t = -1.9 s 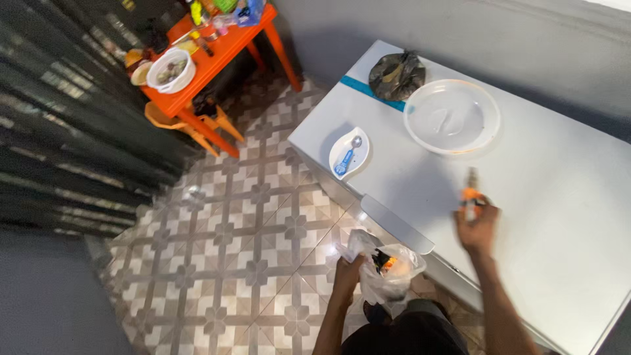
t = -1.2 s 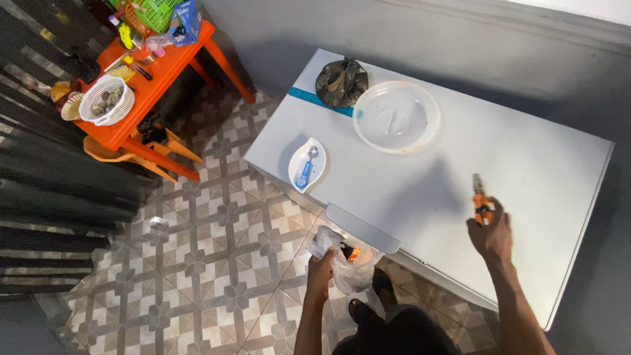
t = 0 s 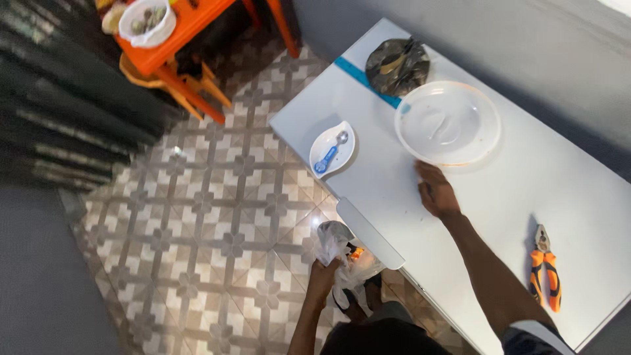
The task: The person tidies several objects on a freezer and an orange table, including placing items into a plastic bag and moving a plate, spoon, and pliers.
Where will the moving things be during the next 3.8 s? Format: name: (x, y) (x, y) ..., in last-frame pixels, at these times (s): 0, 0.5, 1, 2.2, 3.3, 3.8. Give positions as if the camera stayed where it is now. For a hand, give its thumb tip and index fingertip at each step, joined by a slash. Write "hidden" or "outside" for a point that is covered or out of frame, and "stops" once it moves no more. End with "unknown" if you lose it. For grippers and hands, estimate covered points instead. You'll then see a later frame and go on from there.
translucent plastic bag of rubbish: (351, 259) (385, 287) (406, 312) (370, 271) (310, 202) (309, 194)
white leaf-shaped dish: (332, 149) (332, 149) (332, 149) (332, 149) (392, 176) (493, 260)
blue-handled spoon: (331, 153) (331, 153) (331, 153) (331, 153) (389, 178) (484, 257)
left hand: (339, 258)/(340, 255) (373, 289)/(373, 283) (387, 293)/(386, 287) (352, 260)/(346, 256) (294, 192)/(297, 191) (296, 179)/(298, 181)
right hand: (424, 184)/(417, 167) (421, 234)/(400, 223) (443, 251)/(429, 240) (408, 248)/(404, 243) (397, 202)/(405, 197) (496, 279)/(528, 281)

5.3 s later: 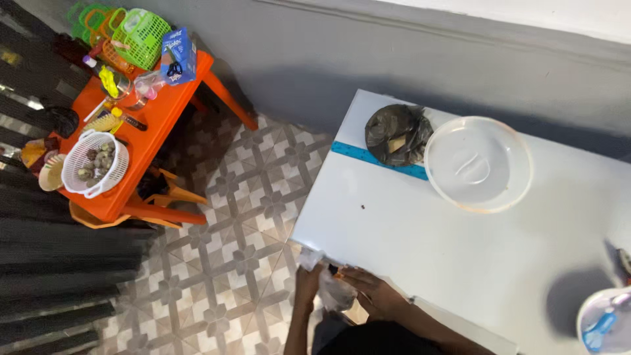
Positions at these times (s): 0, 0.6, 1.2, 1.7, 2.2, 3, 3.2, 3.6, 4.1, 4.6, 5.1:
translucent plastic bag of rubbish: (331, 283) (320, 266) (326, 269) (335, 274) (331, 274) (335, 271) (333, 270) (335, 272) (333, 267) (332, 273) (326, 275)
round clear plastic lid: (477, 163) (477, 163) (500, 161) (573, 220) stops
knotted black plastic bag: (397, 135) (397, 135) (397, 135) (397, 135) (407, 129) (463, 132) (404, 108) (379, 111) stops
left hand: (321, 261)/(318, 254) (310, 247)/(312, 247) (316, 248)/(316, 242) (323, 249)/(321, 244) (322, 247)/(320, 243) (325, 245)/(323, 242) (325, 248)/(323, 244) (326, 250)/(324, 247) (325, 247)/(322, 244) (318, 248)/(320, 248) (302, 261)/(304, 258)
right hand: (362, 279)/(355, 258) (342, 272)/(325, 251) (489, 194)/(472, 191) (448, 187)/(450, 187) (428, 115)/(429, 113) (483, 98)/(482, 92) (431, 85)/(428, 81) (390, 97)/(396, 93) (424, 164)/(427, 158) (401, 181)/(396, 180) (360, 206)/(354, 207)

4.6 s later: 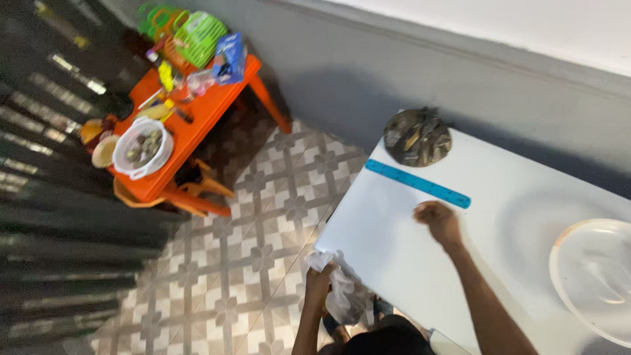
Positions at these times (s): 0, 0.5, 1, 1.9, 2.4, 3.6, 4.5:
translucent plastic bag of rubbish: (343, 291) (337, 292) (333, 293) (338, 298) (327, 302) (207, 301) (211, 160)
blue ruler: (418, 183) (418, 183) (408, 177) (355, 274) (417, 237) (370, 214) hidden
left hand: (332, 264)/(333, 264) (315, 275)/(316, 272) (313, 281)/(313, 275) (321, 277)/(319, 270) (306, 286)/(306, 279) (185, 287)/(190, 280) (196, 157)/(201, 158)
right hand: (423, 208)/(419, 206) (379, 229)/(373, 228) (427, 202)/(431, 192) (398, 290)/(379, 275) (447, 278)/(446, 254) (216, 252)/(218, 248) (235, 148)/(239, 148)

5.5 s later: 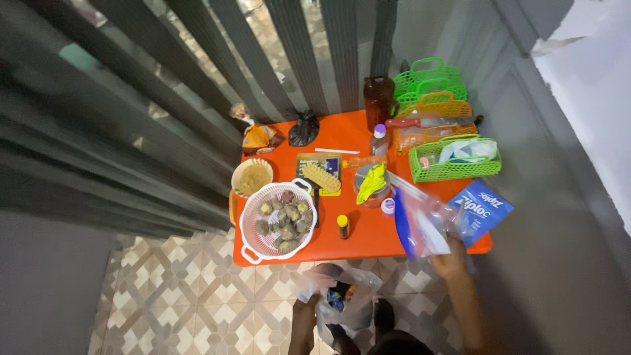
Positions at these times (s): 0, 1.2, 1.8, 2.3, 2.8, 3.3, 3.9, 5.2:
translucent plastic bag of rubbish: (341, 297) (295, 308) (294, 305) (288, 305) (293, 307) (283, 331) outside outside
clear zip bag with blue seal: (422, 219) (369, 251) (378, 227) (365, 199) (364, 161) (362, 143) stops
white colander with food: (279, 221) (279, 221) (279, 221) (279, 221) (279, 221) (279, 221) (284, 221) (269, 229)
left hand: (316, 293)/(319, 290) (265, 304)/(269, 299) (263, 306)/(267, 299) (261, 307)/(265, 300) (267, 307)/(272, 302) (257, 338)/(262, 332) outside outside
right hand: (435, 223)/(431, 217) (368, 239)/(354, 234) (381, 229)/(384, 215) (379, 198)/(376, 185) (376, 170)/(368, 165) (359, 188)/(355, 188) (319, 215)/(316, 209) (296, 236)/(295, 233)

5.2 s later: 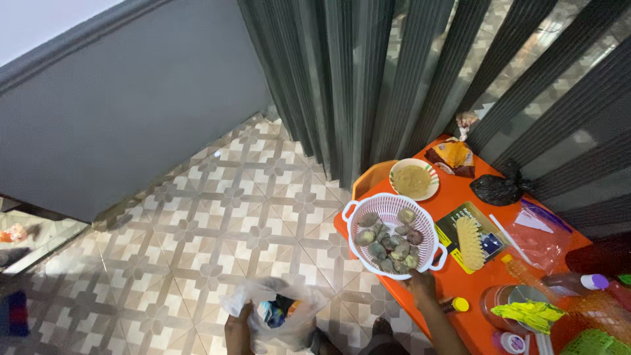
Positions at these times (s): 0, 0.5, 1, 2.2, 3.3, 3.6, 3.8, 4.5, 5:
translucent plastic bag of rubbish: (279, 311) (273, 291) (245, 270) (143, 349) outside outside outside outside outside
white colander with food: (393, 236) (399, 319) stops
left hand: (248, 300)/(249, 296) (245, 284)/(248, 285) (203, 279)/(204, 280) outside outside outside outside outside outside
right hand: (408, 264)/(407, 259) (367, 276)/(366, 278) (283, 259)/(287, 247) (146, 304)/(154, 303) outside outside outside outside outside

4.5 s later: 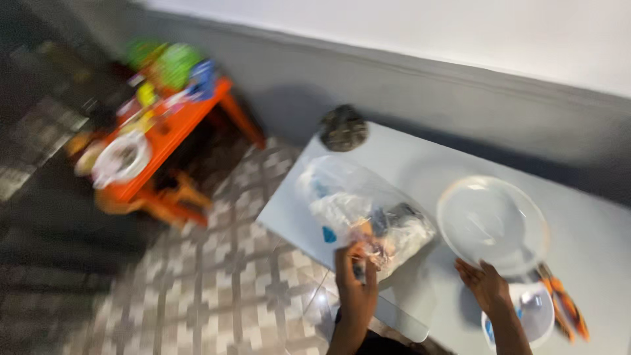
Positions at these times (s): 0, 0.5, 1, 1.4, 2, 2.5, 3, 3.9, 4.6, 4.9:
orange-handled pliers: (561, 299) (561, 299) (561, 299) (561, 299) (561, 299) (561, 299) (561, 299) (524, 283) (480, 328) (479, 313)
white leaf-shaped dish: (521, 316) (521, 316) (521, 316) (521, 316) (508, 314) (486, 331) outside outside outside outside
blue-handled spoon: (513, 328) (513, 328) (513, 328) (513, 328) (504, 316) (483, 335) outside outside outside outside
round clear plastic lid: (492, 226) (458, 216) (409, 340) outside outside outside outside outside outside outside
left hand: (373, 260)/(363, 244) (372, 344)/(375, 348) outside outside outside outside outside outside outside outside
right hand: (483, 261)/(463, 262) (468, 266)/(454, 268) outside outside (507, 305)/(505, 317) (498, 317)/(496, 324) outside (505, 294)/(535, 266) (474, 331)/(484, 331) (473, 326)/(476, 317)

